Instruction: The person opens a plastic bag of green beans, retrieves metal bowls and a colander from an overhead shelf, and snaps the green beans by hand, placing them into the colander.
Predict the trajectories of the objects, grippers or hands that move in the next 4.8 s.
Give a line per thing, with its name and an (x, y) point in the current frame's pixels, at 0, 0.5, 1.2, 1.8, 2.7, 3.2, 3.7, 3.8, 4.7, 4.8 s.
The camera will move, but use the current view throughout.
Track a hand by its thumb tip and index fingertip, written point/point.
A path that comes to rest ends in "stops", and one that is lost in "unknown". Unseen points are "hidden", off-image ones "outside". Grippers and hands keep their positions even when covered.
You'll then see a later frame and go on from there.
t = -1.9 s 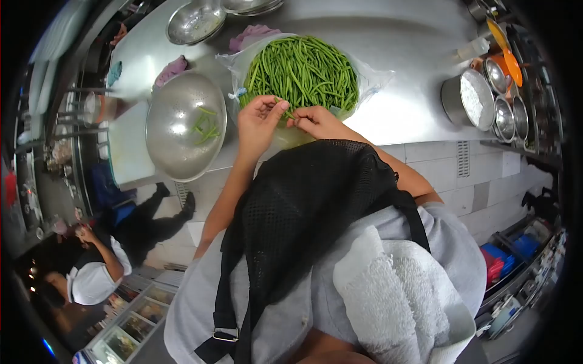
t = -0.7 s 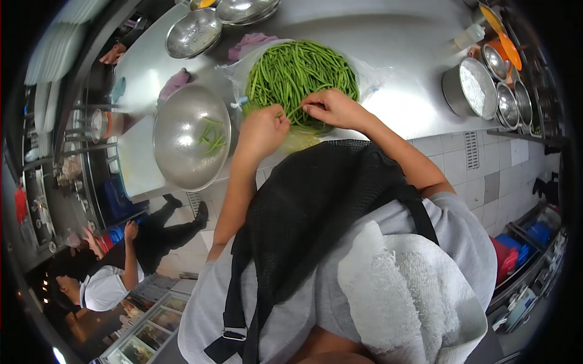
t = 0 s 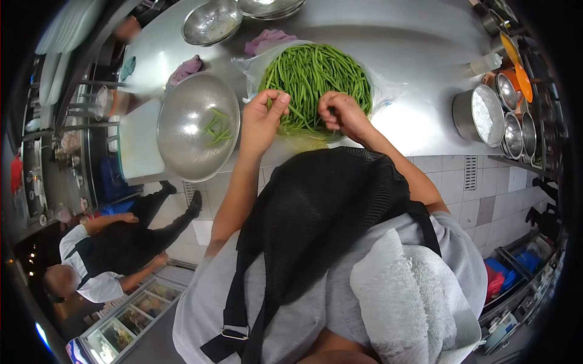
green bean: hidden hidden hidden hidden (307, 121) (316, 133) (317, 121) (315, 118) (291, 121) (293, 120)
left hand: (288, 95)/(288, 96) (279, 109)/(276, 109) (270, 96)/(276, 100) (310, 83)/(303, 84) (299, 126)/(294, 120) (307, 138)/(305, 132) (308, 120)/(307, 118) (307, 114)/(308, 114) (284, 103)/(283, 100) (277, 101)/(279, 100)
right hand: (327, 98)/(323, 103) (299, 118)/(296, 124) (330, 91)/(329, 98) (343, 91)/(333, 93) (311, 123)/(309, 120) (315, 133)/(312, 127) (325, 105)/(319, 111) (326, 101)/(320, 106) (308, 123)/(301, 130) (309, 124)/(303, 131)

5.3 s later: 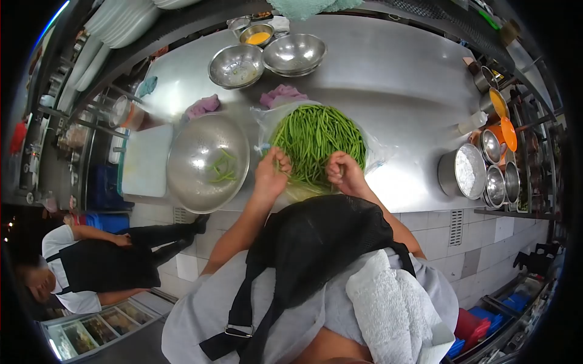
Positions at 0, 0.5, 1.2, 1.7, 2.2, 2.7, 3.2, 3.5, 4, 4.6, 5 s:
green bean: hidden hidden (316, 174) (311, 170) (299, 168) (268, 167) hidden hidden hidden hidden hidden
green bean: hidden hidden hidden hidden hidden hidden hidden hidden (291, 168) (302, 177) (295, 171)
left hand: (273, 144)/(277, 147) (297, 145)/(294, 141) (310, 175)/(309, 171) (303, 160)/(303, 156) (296, 155)/(297, 151) (269, 148)/(273, 151) (302, 147)/(297, 145) (307, 153)/(301, 149) (277, 175)/(277, 167) (297, 182)/(296, 174) (280, 152)/(283, 155)
right hand: (336, 156)/(333, 161) (334, 159)/(329, 162) (321, 176)/(320, 174) (326, 158)/(321, 163) (309, 169)/(303, 173) (334, 153)/(331, 158) (337, 156)/(332, 157) (328, 148)/(324, 159) (308, 167)/(306, 169) (309, 177)/(311, 176) (327, 151)/(325, 158)

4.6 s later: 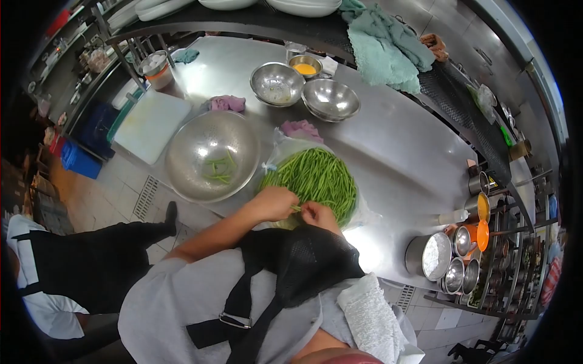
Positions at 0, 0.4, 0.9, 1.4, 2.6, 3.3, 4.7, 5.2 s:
green bean: (298, 208) (295, 201) (291, 191) (277, 185) hidden hidden hidden hidden
handful of snapped green beans: hidden hidden hidden hidden hidden (269, 193) (305, 196) (304, 187)
left hand: (292, 211)/(293, 204) (295, 179)/(295, 183) (294, 173)/(292, 176) (281, 165)/(283, 172) (299, 190)/(295, 184) (293, 204)/(294, 200) (311, 199)/(311, 193) (312, 185)/(314, 180)
right hand: (304, 211)/(305, 211) (329, 195)/(325, 201) (298, 200)/(293, 202) (332, 190)/(329, 194) (322, 193)/(320, 204) (331, 190)/(320, 192) (318, 198)/(314, 198) (310, 193)/(301, 197)

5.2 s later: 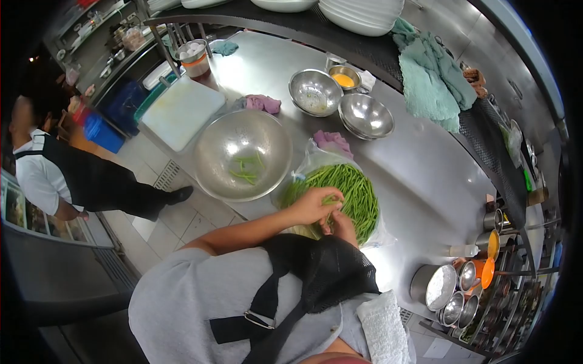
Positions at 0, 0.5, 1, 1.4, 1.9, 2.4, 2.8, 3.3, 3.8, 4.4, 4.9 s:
green bean: (332, 211) (325, 210) (312, 235) hidden hidden hidden hidden hidden hidden hidden hidden
handful of snapped green beans: (328, 200) (328, 199) (309, 224) (256, 135) (248, 163) stops
green bean: hidden hidden hidden hidden hidden hidden (346, 191) (334, 244) (332, 268) (271, 242) (271, 245)
left hand: (340, 203)/(342, 199) (329, 203)/(329, 196) (304, 231)/(310, 226) (263, 144)/(260, 132) (248, 214)/(254, 200) (213, 210)/(219, 202) (231, 220)/(237, 214) (317, 254)/(321, 242) (333, 264)/(335, 259) (259, 235)/(260, 233) (253, 242)/(255, 240)
right hand: (335, 210)/(325, 212) (326, 217)/(320, 220) (324, 233)/(318, 236) (335, 247)/(329, 244) (346, 190)/(344, 187) (322, 188)/(328, 188) (347, 190)/(347, 190) (345, 234)/(342, 231) (333, 265)/(330, 263) (278, 245)/(279, 247) (262, 245)/(262, 246)

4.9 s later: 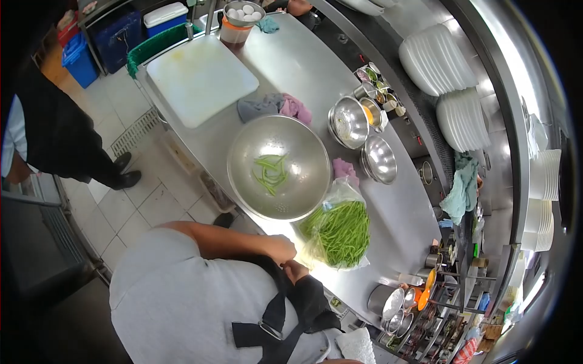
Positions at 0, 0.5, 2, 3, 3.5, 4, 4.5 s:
green bean: (304, 267) (311, 272) (312, 309) (301, 294) (303, 285) hidden hidden
left hand: (282, 260)/(281, 258) (318, 265)/(317, 262) (317, 312)/(315, 308) (301, 291)/(303, 292) (298, 283)/(307, 283) (353, 241)/(349, 237) (346, 231)/(342, 227)
right hand: (288, 263)/(284, 262) (317, 272)/(311, 272) (307, 307)/(303, 305) (302, 289)/(296, 289) (305, 285)/(299, 284) (323, 318)/(321, 315) (331, 282)/(327, 279)

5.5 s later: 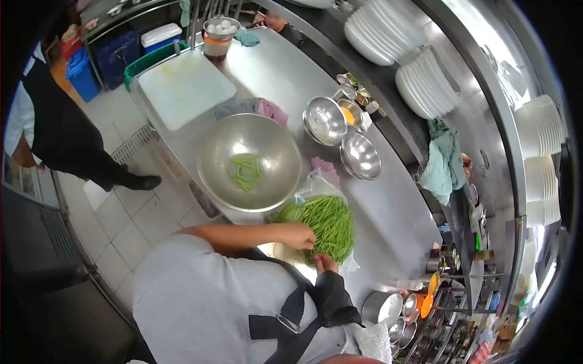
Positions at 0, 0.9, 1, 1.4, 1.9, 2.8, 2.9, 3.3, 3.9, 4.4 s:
green bean: (314, 252) (315, 254) (313, 254) (307, 239) (311, 220) (300, 233) (300, 227) hidden hidden hidden
left hand: (311, 248)/(309, 244) (327, 255)/(326, 252) (326, 252)/(325, 249) (321, 233)/(321, 228) (318, 223)/(318, 217) (307, 228)/(307, 230) (309, 218)/(310, 221) (330, 211)/(327, 199) (340, 236)/(340, 233) (338, 255)/(339, 251)
right hand: (316, 255)/(314, 255) (317, 260)/(313, 256) (309, 252)/(303, 250) (300, 245)/(298, 244) (309, 239)/(308, 237) (321, 252)/(318, 249) (325, 254)/(322, 252) (329, 250)/(324, 252) (353, 246)/(348, 242) (337, 260)/(335, 256)

